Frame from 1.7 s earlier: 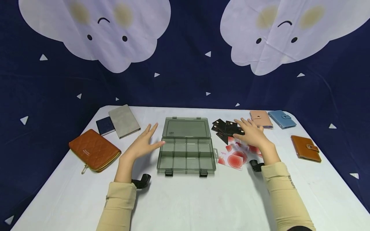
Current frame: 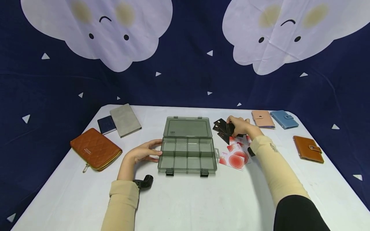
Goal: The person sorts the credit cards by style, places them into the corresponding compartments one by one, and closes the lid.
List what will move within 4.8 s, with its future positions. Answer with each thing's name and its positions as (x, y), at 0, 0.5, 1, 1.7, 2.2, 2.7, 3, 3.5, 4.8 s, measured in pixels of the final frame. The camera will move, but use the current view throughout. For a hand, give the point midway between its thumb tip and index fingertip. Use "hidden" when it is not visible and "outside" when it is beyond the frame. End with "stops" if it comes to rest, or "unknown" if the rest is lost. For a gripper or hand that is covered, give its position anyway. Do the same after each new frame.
black credit card: (230, 128) (228, 127) (216, 125) (183, 138) (174, 145) stops
black credit card: hidden hidden hidden (232, 126) (232, 126) (232, 126) (232, 126) hidden (225, 121)
right hand: (231, 130) (226, 123) (212, 116) (190, 130) (183, 141) (183, 144) (187, 138) (220, 125) (230, 121)

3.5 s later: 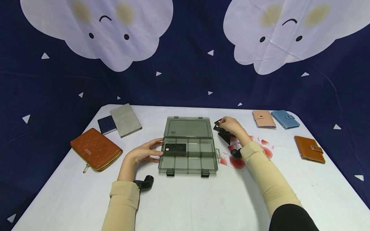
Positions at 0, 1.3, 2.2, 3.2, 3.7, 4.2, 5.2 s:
black credit card: hidden (226, 121) (202, 142) (199, 147) stops
right hand: (221, 125) (231, 121) (206, 136) (204, 144) (204, 142) (222, 126) (227, 125)

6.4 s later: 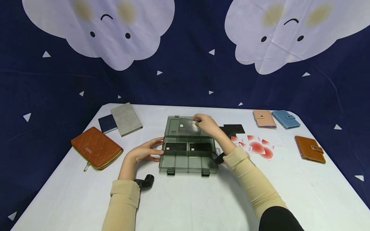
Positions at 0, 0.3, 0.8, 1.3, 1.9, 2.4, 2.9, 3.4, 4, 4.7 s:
black credit card: (188, 127) (180, 135) (175, 143) (175, 145) stops
black credit card: (224, 131) (224, 131) (224, 131) (224, 131) (224, 131) (224, 131) (223, 131) (223, 132) (225, 130) (208, 130)
right hand: (194, 122) (185, 131) (181, 141) (181, 142) (193, 131) (218, 128) (225, 132) (226, 133) (227, 130) (213, 124)

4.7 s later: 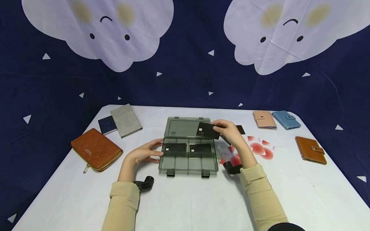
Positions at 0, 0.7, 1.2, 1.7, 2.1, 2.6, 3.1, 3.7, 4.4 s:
black credit card: (208, 131) (201, 147) stops
black credit card: (240, 130) (240, 130) (240, 130) (235, 130) (232, 130) (233, 130) (233, 129) (230, 123) (191, 126)
right hand: (213, 125) (206, 144) (205, 143) (224, 129) (237, 127) (236, 129) (237, 131) (234, 120) (195, 122)

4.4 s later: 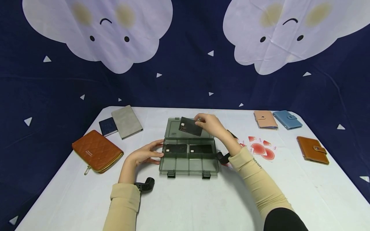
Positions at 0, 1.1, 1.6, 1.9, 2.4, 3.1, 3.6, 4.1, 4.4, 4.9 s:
black credit card: (191, 126) (178, 148) stops
black credit card: (232, 135) (232, 135) (232, 135) (230, 136) (226, 136) (226, 131) (217, 124) (202, 146) (201, 148) (201, 149)
right hand: (195, 122) (183, 144) (188, 140) (207, 132) (228, 136) (229, 127) (223, 123) (208, 140) (207, 145) (212, 141)

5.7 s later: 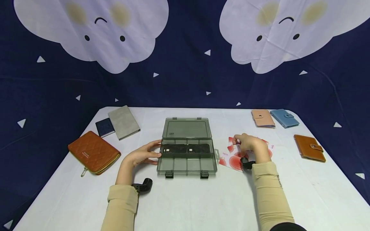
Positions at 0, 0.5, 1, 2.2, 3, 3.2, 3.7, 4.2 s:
red and white card: (234, 143) (235, 140) (215, 130) (173, 164) stops
red and white card: hidden hidden (234, 147) (234, 147) (234, 147) (234, 147) (233, 145) (228, 141)
right hand: (241, 150) (237, 135) (217, 122) (180, 161) (205, 136) (217, 133) (231, 145) (230, 140)

